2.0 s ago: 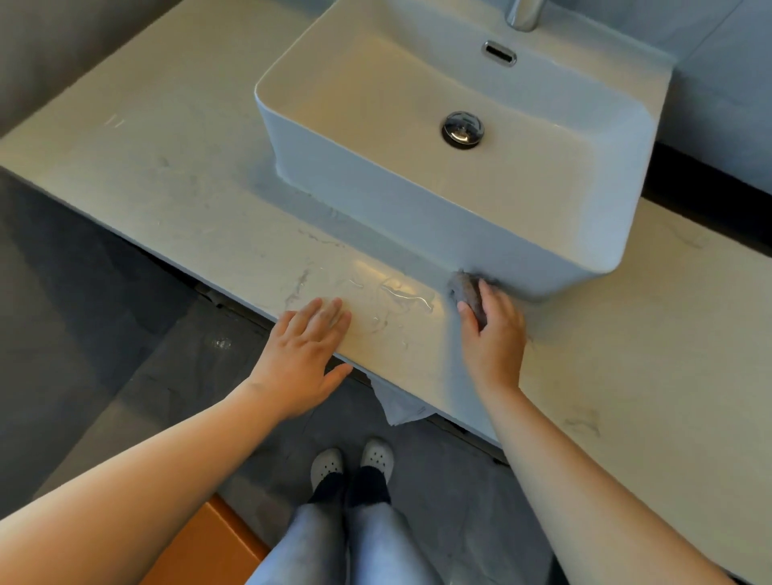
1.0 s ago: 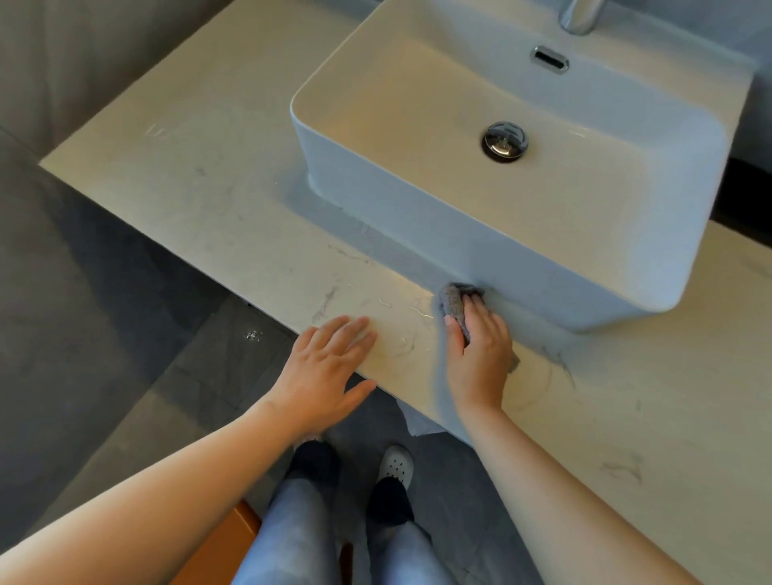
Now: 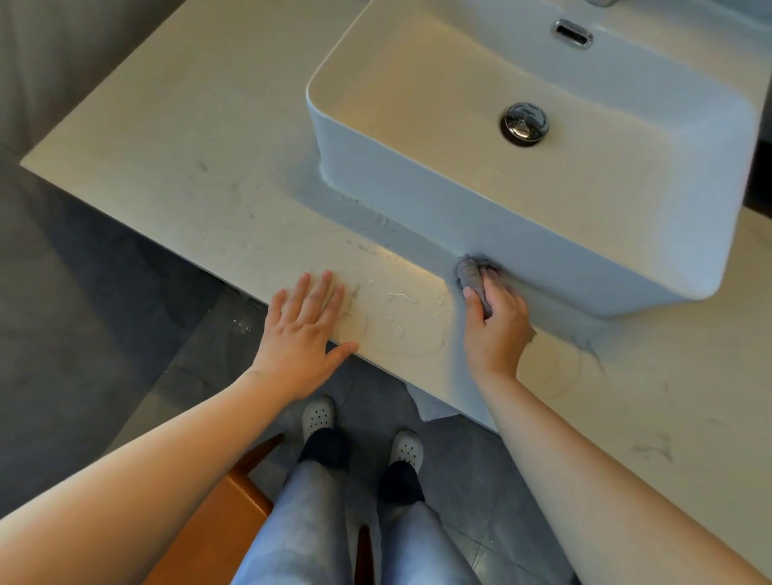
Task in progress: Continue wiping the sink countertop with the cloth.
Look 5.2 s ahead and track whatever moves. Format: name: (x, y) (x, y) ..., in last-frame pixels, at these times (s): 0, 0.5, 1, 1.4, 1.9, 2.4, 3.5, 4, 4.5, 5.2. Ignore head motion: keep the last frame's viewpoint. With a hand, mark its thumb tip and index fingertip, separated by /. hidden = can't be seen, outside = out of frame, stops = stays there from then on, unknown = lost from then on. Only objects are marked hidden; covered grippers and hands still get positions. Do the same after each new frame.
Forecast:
gray cloth: (475, 283) (401, 363) (449, 271) (423, 260) (373, 337) (414, 244) (331, 329) (360, 217) (335, 225) (324, 263)
left hand: (356, 339)/(337, 283) (339, 324)/(340, 283) (330, 328)/(336, 287) (330, 330)/(336, 287) (292, 304)/(284, 267) (292, 312)/(278, 270) (259, 292)/(262, 262) (243, 280)/(224, 227) (240, 279)/(226, 229) (237, 273)/(226, 224)
right hand: (471, 291)/(481, 270) (403, 376)/(403, 347) (453, 278)/(450, 272) (425, 267)/(428, 247) (379, 350)/(379, 320) (417, 260)/(417, 238) (340, 336)/(338, 315) (365, 226)/(366, 207) (340, 235)/(342, 215) (334, 269)/(324, 260)

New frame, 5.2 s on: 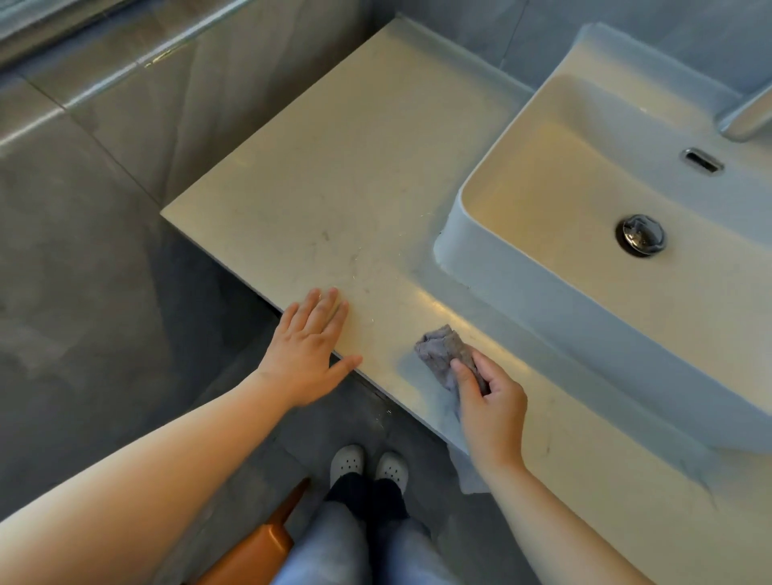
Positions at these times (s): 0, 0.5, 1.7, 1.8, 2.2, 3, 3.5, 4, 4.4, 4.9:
gray cloth: (446, 356) (432, 274) (421, 254) (426, 251) (389, 265) (357, 299) (376, 236) (384, 95) (399, 1) (397, 20)
left hand: (359, 353)/(344, 296) (364, 343)/(345, 293) (290, 315)/(270, 274) (288, 316)/(270, 272) (284, 318)/(269, 272) (269, 306)/(269, 272) (351, 187)/(365, 170) (378, 57)/(378, 82) outside (331, 6)/(327, 21)
right hand: (456, 364)/(447, 354) (437, 284)/(439, 266) (429, 264)/(426, 260) (431, 258)/(433, 249) (390, 273)/(393, 259) (361, 273)/(345, 279) (372, 206)/(362, 199) (420, 115)/(437, 70) (394, 15)/outside (415, 12)/(408, 16)

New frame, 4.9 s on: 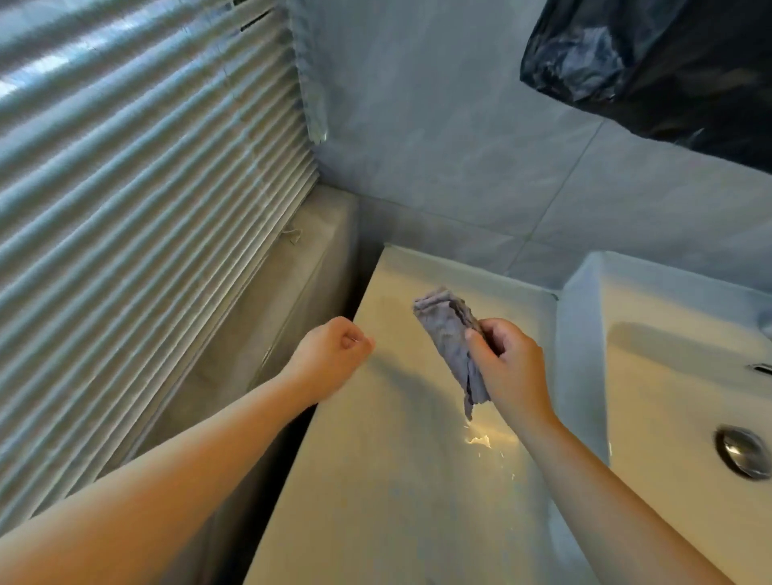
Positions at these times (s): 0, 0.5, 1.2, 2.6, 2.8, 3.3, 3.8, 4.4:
gray cloth: (452, 340) (423, 254) (392, 260) (419, 303) (456, 268) (446, 291) (475, 278) (467, 316)
left hand: (372, 335)/(364, 340) (369, 348)/(345, 319) (372, 342)/(347, 320) (379, 349)/(369, 322) stops
right hand: (471, 331)/(464, 336) (437, 256)/(434, 248) (403, 264)/(402, 260) (435, 305)/(428, 300) (467, 270)/(466, 264) (461, 295)/(460, 290) (487, 281)/(486, 275) (480, 322)/(478, 317)

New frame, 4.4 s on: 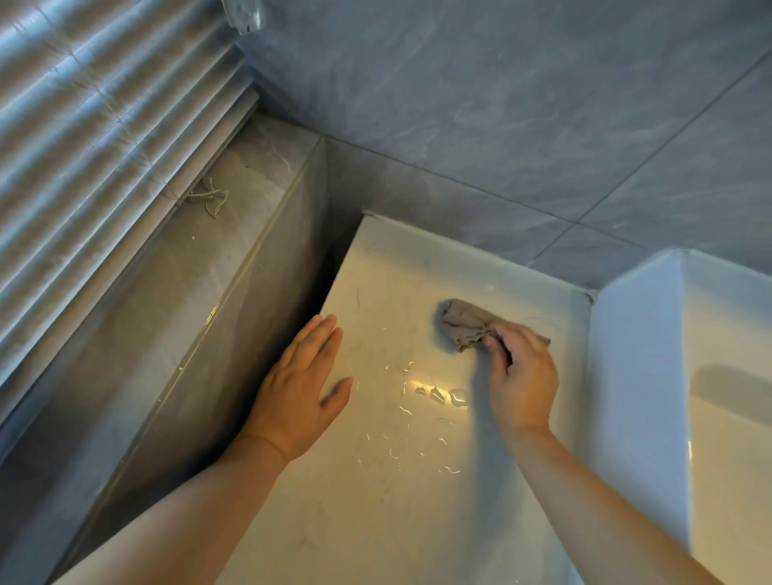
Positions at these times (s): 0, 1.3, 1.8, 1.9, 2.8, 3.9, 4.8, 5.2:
gray cloth: (474, 324) (510, 349) (565, 319) (571, 313) (532, 386) (503, 396) (442, 368) (418, 339)
left hand: (349, 374)/(337, 328) (382, 419)/(366, 363) (385, 419)/(368, 363) (383, 419)/(367, 362) (383, 419)/(368, 364) (379, 422)/(367, 360) (316, 489)/(306, 430) (313, 489)/(306, 429)
right hand: (491, 337)/(487, 327) (532, 361)/(524, 357) (566, 342)/(576, 317) (566, 333)/(581, 310) (540, 401)/(538, 379) (500, 404)/(499, 415) (443, 382)/(438, 377) (422, 358)/(415, 342)

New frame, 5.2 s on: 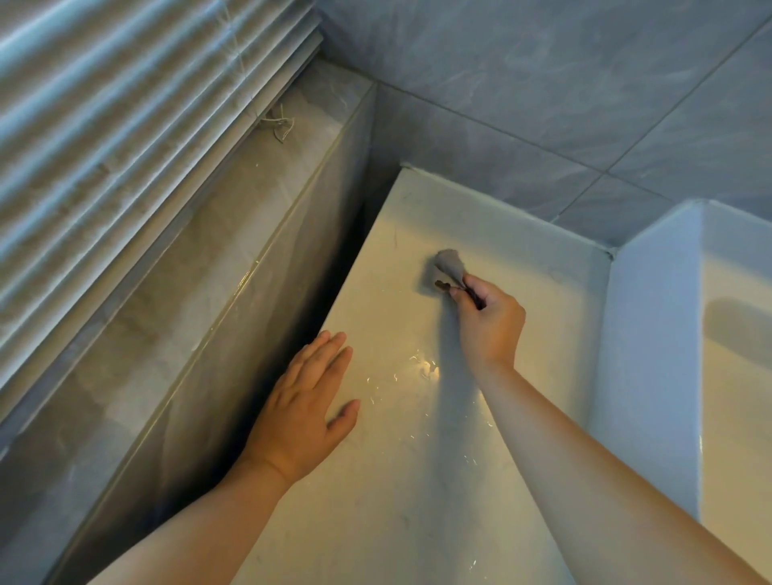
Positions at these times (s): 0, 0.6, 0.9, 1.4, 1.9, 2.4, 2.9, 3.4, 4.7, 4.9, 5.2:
gray cloth: (452, 274) (448, 238) (415, 255) (375, 315) (371, 240) (335, 307) (392, 320) (349, 332) (371, 408) (390, 434) (523, 392)
left hand: (354, 396)/(347, 348) (355, 397)/(347, 349) (355, 396)/(347, 347) (356, 396)/(347, 346) (319, 434)/(297, 373) (318, 432)/(295, 373) (315, 437)/(294, 375) (312, 443)/(293, 381) (346, 530)/(306, 445) (356, 544)/(306, 446) (358, 547)/(307, 446)
right hand: (455, 291)/(449, 277) (448, 252)/(446, 237) (422, 270)/(419, 249) (388, 333)/(382, 311) (382, 249)/(378, 235) (351, 321)/(342, 300) (400, 321)/(396, 303) (359, 350)/(349, 327) (386, 427)/(377, 405) (398, 445)/(391, 451) (528, 408)/(523, 395)

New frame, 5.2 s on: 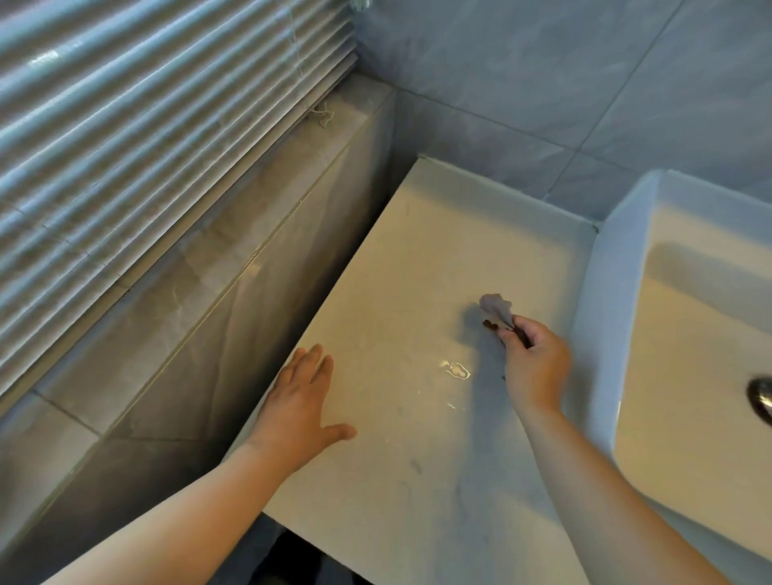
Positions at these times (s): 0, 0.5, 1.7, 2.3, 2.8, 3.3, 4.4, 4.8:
gray cloth: (498, 316) (426, 346) (512, 378) (461, 381) (520, 410) (457, 391) (479, 404) (418, 407)
left hand: (360, 417)/(327, 344) (349, 415)/(325, 347) (341, 419)/(325, 351) (340, 424)/(325, 351) stops
right hand: (502, 329)/(498, 319) (435, 362)/(432, 343) (504, 399)/(526, 377) (455, 405)/(474, 381) (507, 426)/(543, 404) (439, 408)/(468, 384) (467, 414)/(496, 398) (426, 415)/(452, 389)

